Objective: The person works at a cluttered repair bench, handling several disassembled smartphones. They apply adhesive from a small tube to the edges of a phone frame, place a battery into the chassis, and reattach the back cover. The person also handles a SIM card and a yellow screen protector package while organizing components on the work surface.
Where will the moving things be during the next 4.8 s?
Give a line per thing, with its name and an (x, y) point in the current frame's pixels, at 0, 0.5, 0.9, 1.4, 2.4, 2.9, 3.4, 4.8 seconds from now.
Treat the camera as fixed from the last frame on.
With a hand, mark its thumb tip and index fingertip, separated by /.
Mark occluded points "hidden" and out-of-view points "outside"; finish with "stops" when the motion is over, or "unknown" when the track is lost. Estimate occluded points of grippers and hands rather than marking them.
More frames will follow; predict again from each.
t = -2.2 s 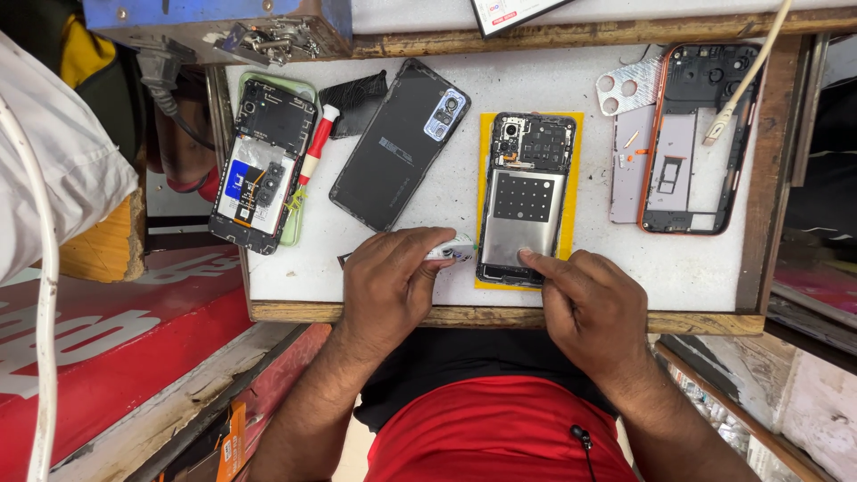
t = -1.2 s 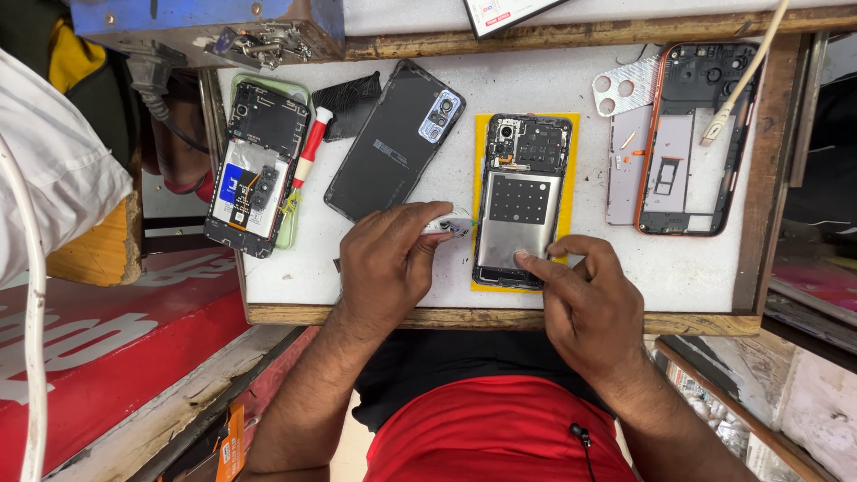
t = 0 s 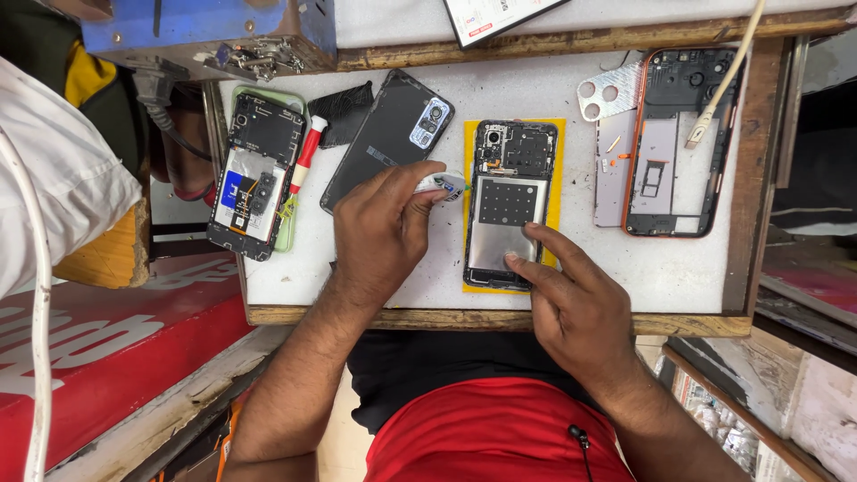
white adhesive tube with green nozzle: (442, 185) (447, 164) (446, 150) (448, 131) (463, 104) (479, 104) (500, 106) (535, 123)
left hand: (445, 187)/(440, 166) (441, 164)/(444, 144) (443, 151)/(444, 131) (450, 131)/(446, 113) (463, 107)/(457, 84) (477, 107)/(474, 86) (496, 106)/(498, 83) (522, 126)/(534, 99)

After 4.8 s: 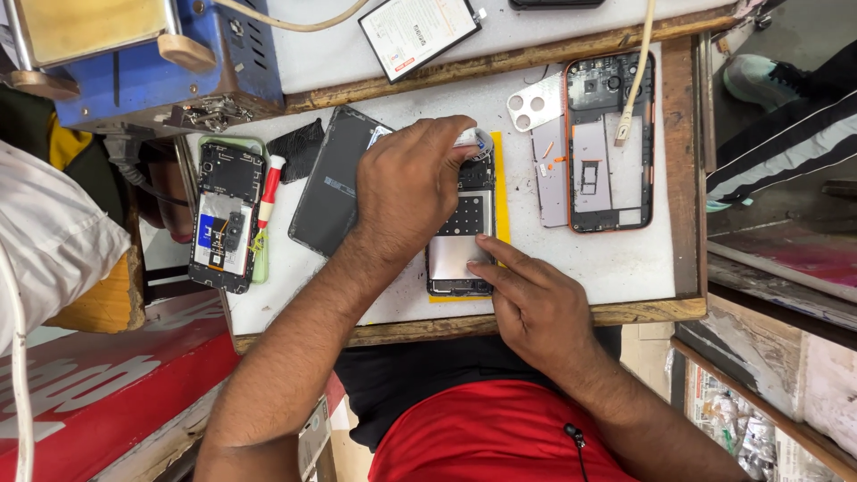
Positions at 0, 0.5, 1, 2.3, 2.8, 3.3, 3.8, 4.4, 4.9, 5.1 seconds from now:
white adhesive tube with green nozzle: (473, 143) (472, 163) (473, 177) (475, 228) (481, 246) (480, 263) (481, 277) (477, 296) (463, 299) (453, 298)
left hand: (462, 147)/(467, 122) (463, 166)/(465, 143) (461, 183)/(466, 160) (473, 234)/(473, 212) (464, 249)/(474, 228) (467, 267)/(473, 246) (459, 284)/(472, 260) (459, 297)/(470, 278) (437, 298)/(454, 283) (421, 302)/(443, 282)
right hand: (504, 284)/(477, 267) (530, 276)/(498, 268) (566, 257)/(558, 243) (567, 258)/(558, 259) (566, 256)/(574, 230) (557, 257)/(555, 237) (553, 261)/(551, 254) (508, 270)/(516, 270) stops

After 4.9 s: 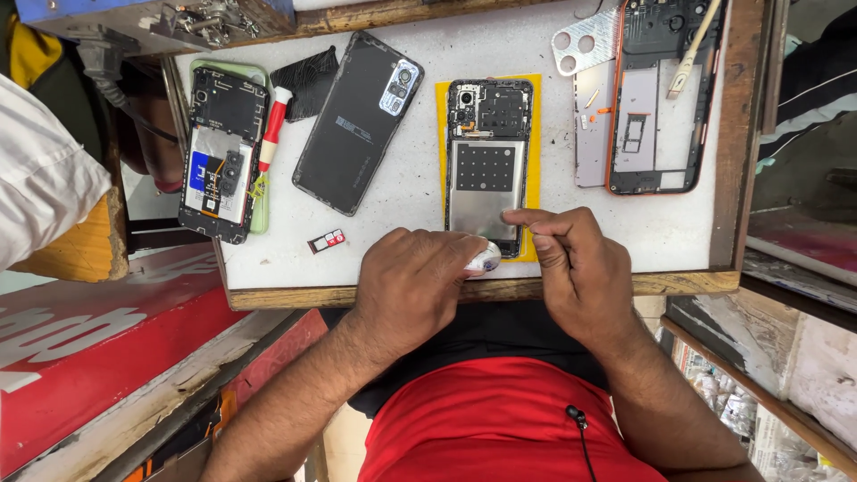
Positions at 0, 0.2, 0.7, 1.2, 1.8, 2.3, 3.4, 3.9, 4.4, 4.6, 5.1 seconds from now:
white adhesive tube with green nozzle: (483, 258) (473, 257) (448, 258) (430, 256) (419, 238) (483, 236) (490, 242) (537, 253) (769, 2) outside outside
left hand: (454, 256)/(476, 240) (436, 260)/(464, 239) (417, 262)/(441, 238) (403, 262)/(422, 237) (419, 240)/(410, 217) (487, 240)/(491, 203) (496, 246)/(498, 203) (526, 272)/(557, 212) (370, 253)/(354, 202) (313, 253)/(300, 225) (327, 242)/(315, 224)
right hand: (540, 230)/(540, 230) (539, 229)/(542, 229) (544, 228)/(547, 229) (546, 232)/(550, 232) (552, 239)/(555, 237) (562, 252)/(565, 244) (541, 250)/(549, 242) (560, 268)/(552, 227) (746, 55)/(802, 38) outside outside

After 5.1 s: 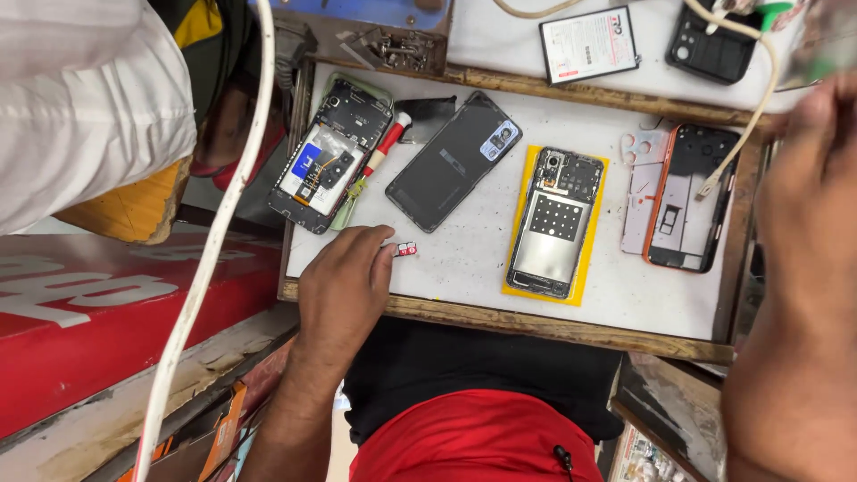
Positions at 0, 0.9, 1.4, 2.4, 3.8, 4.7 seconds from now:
phone back cover, iridescent blue with black inside: (454, 162) (454, 162) (460, 157) (601, 302) (605, 329) hidden
left hand: (391, 248)/(386, 230) (426, 214)/(415, 186) (438, 214)/(420, 146) (537, 335)/(547, 313) (533, 339)/(623, 306) unknown
right hand: (798, 122)/(793, 128) (619, 295)/(611, 298) (624, 334)/(619, 328) (665, 279)/(692, 272) (624, 275)/(632, 266) (632, 325)/(598, 325)

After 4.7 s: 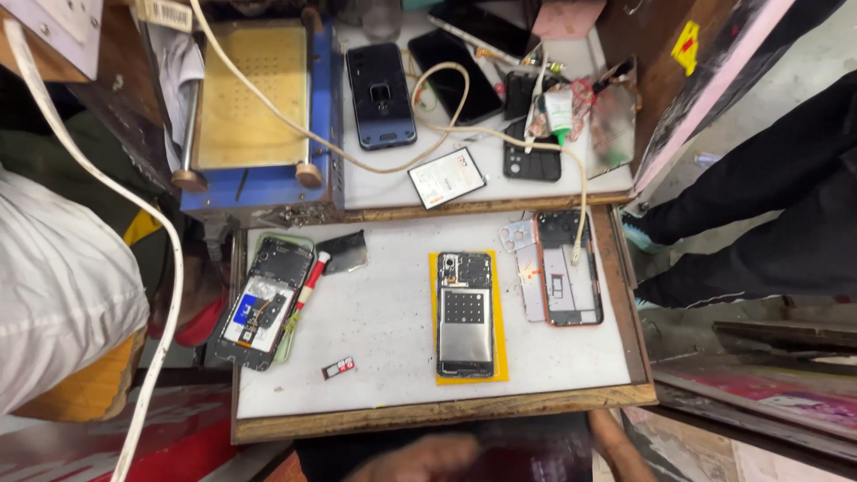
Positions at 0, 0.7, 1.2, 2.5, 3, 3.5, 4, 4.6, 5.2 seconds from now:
phone back cover, iridescent blue with black inside: hidden hidden (404, 297) (443, 302) (442, 307) (438, 314) (436, 315) (436, 314) (440, 309)
right hand: (583, 378)/(558, 387) (564, 433)/(560, 422) (473, 408)/(470, 394) (469, 312)/(468, 271) (467, 316)/(467, 273) (462, 325)/(463, 274) (463, 337)/(465, 272) (462, 352)/(469, 274) (461, 354)/(468, 272)

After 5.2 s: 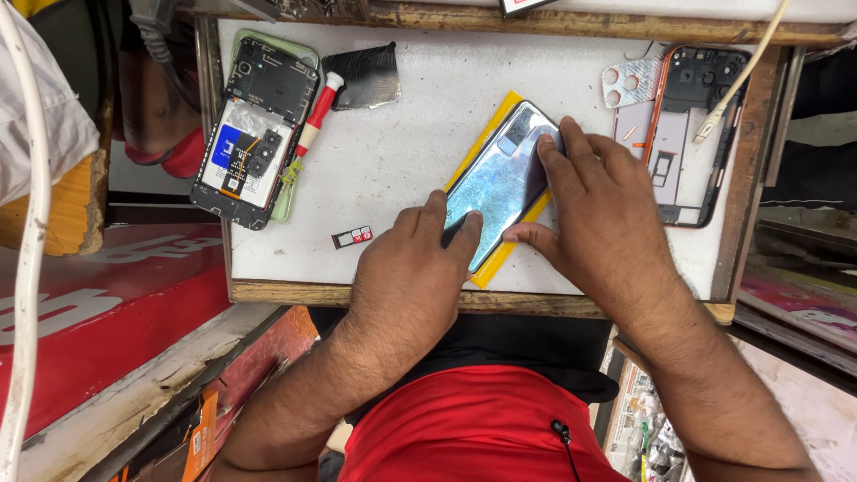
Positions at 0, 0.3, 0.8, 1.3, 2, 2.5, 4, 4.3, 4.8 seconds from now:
smartphone body with silver battery: (499, 185) (499, 185) (499, 185) (499, 185) (499, 185) (499, 185) (549, 244) (534, 188) (530, 210)
phone back cover, iridescent blue with black inside: (499, 185) (498, 183) (497, 186) (499, 188) (499, 191) (492, 192) (553, 253) hidden hidden
left hand: (451, 266)/(471, 212) (480, 283)/(481, 202) (480, 278)/(482, 205) (480, 279)/(481, 206) (475, 282)/(478, 206) (486, 273)/(478, 205) (510, 277)/(506, 260) (523, 260)/(530, 236) (477, 247)/(480, 230)
right hand: (510, 244)/(548, 139) (510, 244)/(530, 134) (512, 246)/(500, 145) (511, 246)/(526, 126) (513, 119)/(539, 121) (504, 123)/(537, 128) (600, 247)/(604, 170) (557, 214)/(583, 132) (586, 192)/(568, 119)

